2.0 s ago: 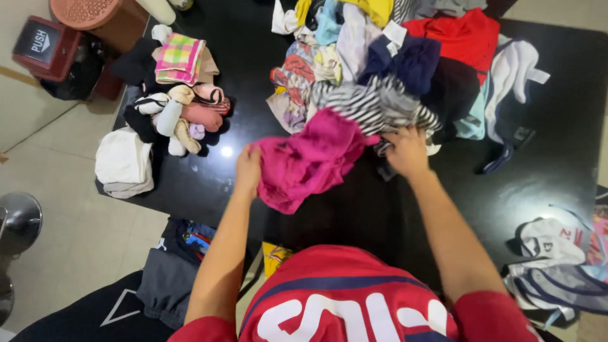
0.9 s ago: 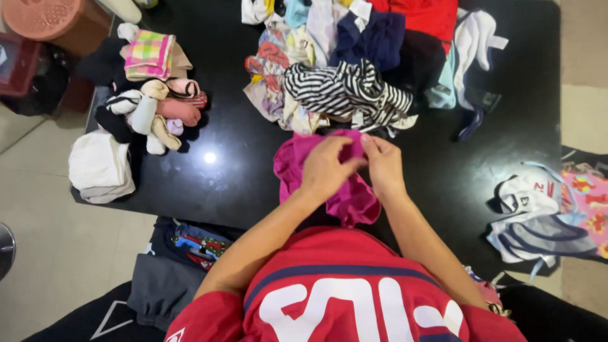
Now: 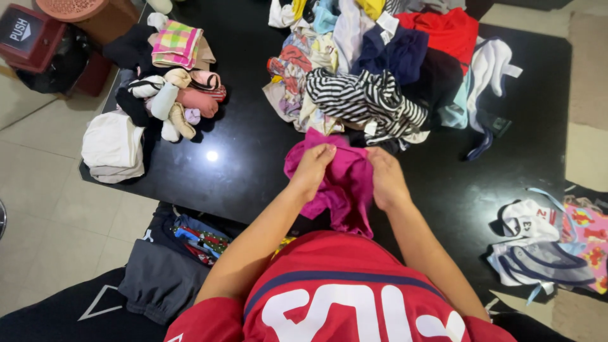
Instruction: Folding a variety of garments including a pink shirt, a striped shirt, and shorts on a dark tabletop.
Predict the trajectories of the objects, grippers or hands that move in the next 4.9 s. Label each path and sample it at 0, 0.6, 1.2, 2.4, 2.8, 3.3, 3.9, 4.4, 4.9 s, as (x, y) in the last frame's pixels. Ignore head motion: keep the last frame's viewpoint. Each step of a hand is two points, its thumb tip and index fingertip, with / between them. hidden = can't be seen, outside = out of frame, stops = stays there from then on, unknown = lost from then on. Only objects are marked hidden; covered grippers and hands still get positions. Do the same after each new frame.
pink T-shirt: (337, 181) (344, 182) (355, 176) (363, 165) (374, 163) (351, 166) (365, 176) (356, 171) (379, 163)
left hand: (334, 147)/(340, 154) (341, 154)/(347, 148) (338, 160)/(342, 141) (327, 157)/(329, 150) (318, 137)/(320, 131) (337, 144)/(342, 132) (342, 169)/(340, 158) (351, 142)/(357, 137) (307, 124)/(310, 123)
right hand: (368, 153)/(359, 152) (361, 167)/(365, 156) (377, 152)/(373, 143) (426, 137)/(428, 138) (435, 151)/(456, 131) (357, 162)/(362, 142) (377, 157)/(372, 150) (362, 158)/(373, 154) (457, 140)/(458, 139)

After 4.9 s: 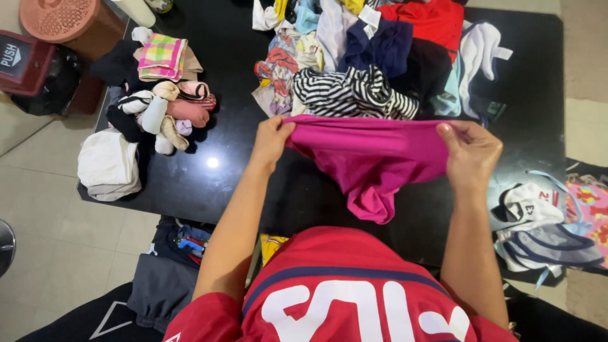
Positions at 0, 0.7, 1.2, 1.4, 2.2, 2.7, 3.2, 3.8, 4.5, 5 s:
pink T-shirt: (369, 157) (344, 160) (339, 157) (333, 153) (361, 159) (341, 149) (346, 151) (343, 168) (344, 163) (344, 155)
left hand: (294, 125)/(297, 123) (339, 140)/(338, 141) (315, 133)/(302, 117) (334, 149)/(328, 123) (317, 139)/(322, 132) (304, 102)/(300, 91) (336, 176)/(333, 137) (335, 189)/(328, 148) (333, 179)/(327, 148) (297, 200)/(295, 199)
right hand: (443, 126)/(444, 125) (356, 125)/(360, 94) (367, 144)/(369, 135) (353, 155)/(352, 152) (421, 146)/(423, 119) (419, 96)/(424, 72) (372, 128)/(366, 108) (341, 138)/(332, 112) (347, 136)/(338, 112) (376, 206)/(379, 204)

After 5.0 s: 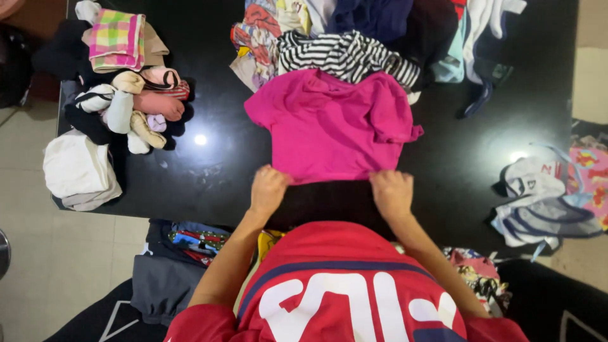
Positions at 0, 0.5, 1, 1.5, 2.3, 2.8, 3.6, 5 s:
pink T-shirt: (334, 128) (336, 125) (333, 107) (323, 110) (309, 91) (311, 108) (309, 136) (322, 152)
left hand: (290, 180)/(287, 179) (277, 162)/(278, 156) (259, 142)/(257, 136) (259, 139)/(250, 134) (214, 57)/(218, 45) (207, 63)/(214, 57) (307, 188)/(318, 175) (285, 120)/(287, 105)
right hand: (371, 180)/(374, 177) (362, 190)/(369, 179) (395, 158)/(402, 159) (392, 172)/(394, 147) (424, 95)/(422, 80) (427, 88)/(422, 64) (403, 120)/(411, 100) (341, 143)/(341, 136)

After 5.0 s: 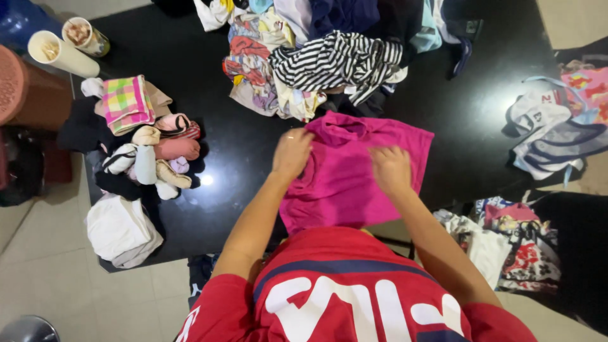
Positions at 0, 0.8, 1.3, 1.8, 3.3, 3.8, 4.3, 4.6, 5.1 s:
pink T-shirt: (353, 171) (359, 183) (351, 193) (344, 191) (343, 179) (348, 173) (349, 173) (351, 173) (353, 157)
left hand: (312, 148)/(310, 133) (316, 191)/(316, 180) (314, 157)/(317, 148) (314, 154)/(320, 138) (303, 140)/(303, 129) (290, 161)/(284, 162) (291, 164)/(284, 164) (298, 161)/(283, 160) (267, 126)/(264, 130)
right hand: (371, 159)/(369, 151) (337, 116)/(339, 121) (322, 153)/(326, 154) (332, 159)/(337, 156) (359, 144)/(355, 124) (404, 157)/(425, 142) (411, 137)/(426, 133) (401, 151)/(407, 153) (435, 116)/(436, 117)

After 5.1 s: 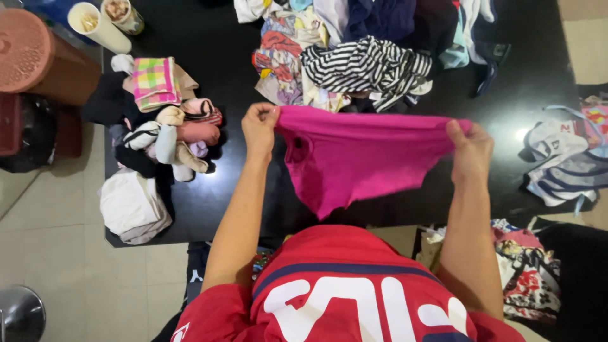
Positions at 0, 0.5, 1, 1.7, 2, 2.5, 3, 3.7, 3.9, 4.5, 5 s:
pink T-shirt: (361, 152) (385, 64) (349, 137) (360, 148) (359, 153) (362, 159) (361, 164) (364, 163) (364, 164) (357, 163) (361, 173)
left hand: (280, 108)/(277, 112) (244, 29)/(238, 28) (284, 165)/(284, 161) (331, 183)/(336, 167) (330, 193)/(335, 169) (319, 130)/(320, 103) (311, 181)/(298, 180) (303, 201)/(294, 189) (301, 203)/(291, 188) (330, 187)/(317, 165) (339, 170)/(337, 153)
right hand: (450, 123)/(450, 123) (542, 46)/(551, 46) (406, 167)/(413, 157) (366, 171)/(373, 155) (393, 173)/(405, 152) (404, 148)/(408, 126) (401, 186)/(408, 174) (414, 188)/(428, 173) (418, 186)/(432, 171) (377, 205)/(372, 181) (410, 175)/(412, 158)

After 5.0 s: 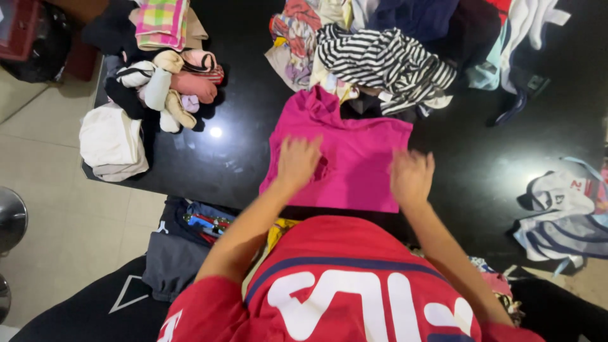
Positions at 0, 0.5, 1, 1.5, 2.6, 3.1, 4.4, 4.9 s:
pink T-shirt: (340, 160) (334, 158) (334, 158) (338, 172) (354, 180) (350, 180) (328, 167) (318, 168)
left hand: (318, 154)/(319, 136) (301, 93)/(301, 91) (300, 98)/(297, 92) (279, 177)/(289, 170) (335, 177)/(332, 153) (344, 185)/(342, 157) (289, 161)/(285, 144) (325, 191)/(321, 164)
right hand: (389, 168)/(393, 152) (396, 137)/(401, 135) (395, 139)/(399, 135) (406, 176)/(397, 167) (373, 180)/(380, 157) (356, 179)/(361, 154) (320, 166)/(332, 140) (333, 189)/(330, 163)

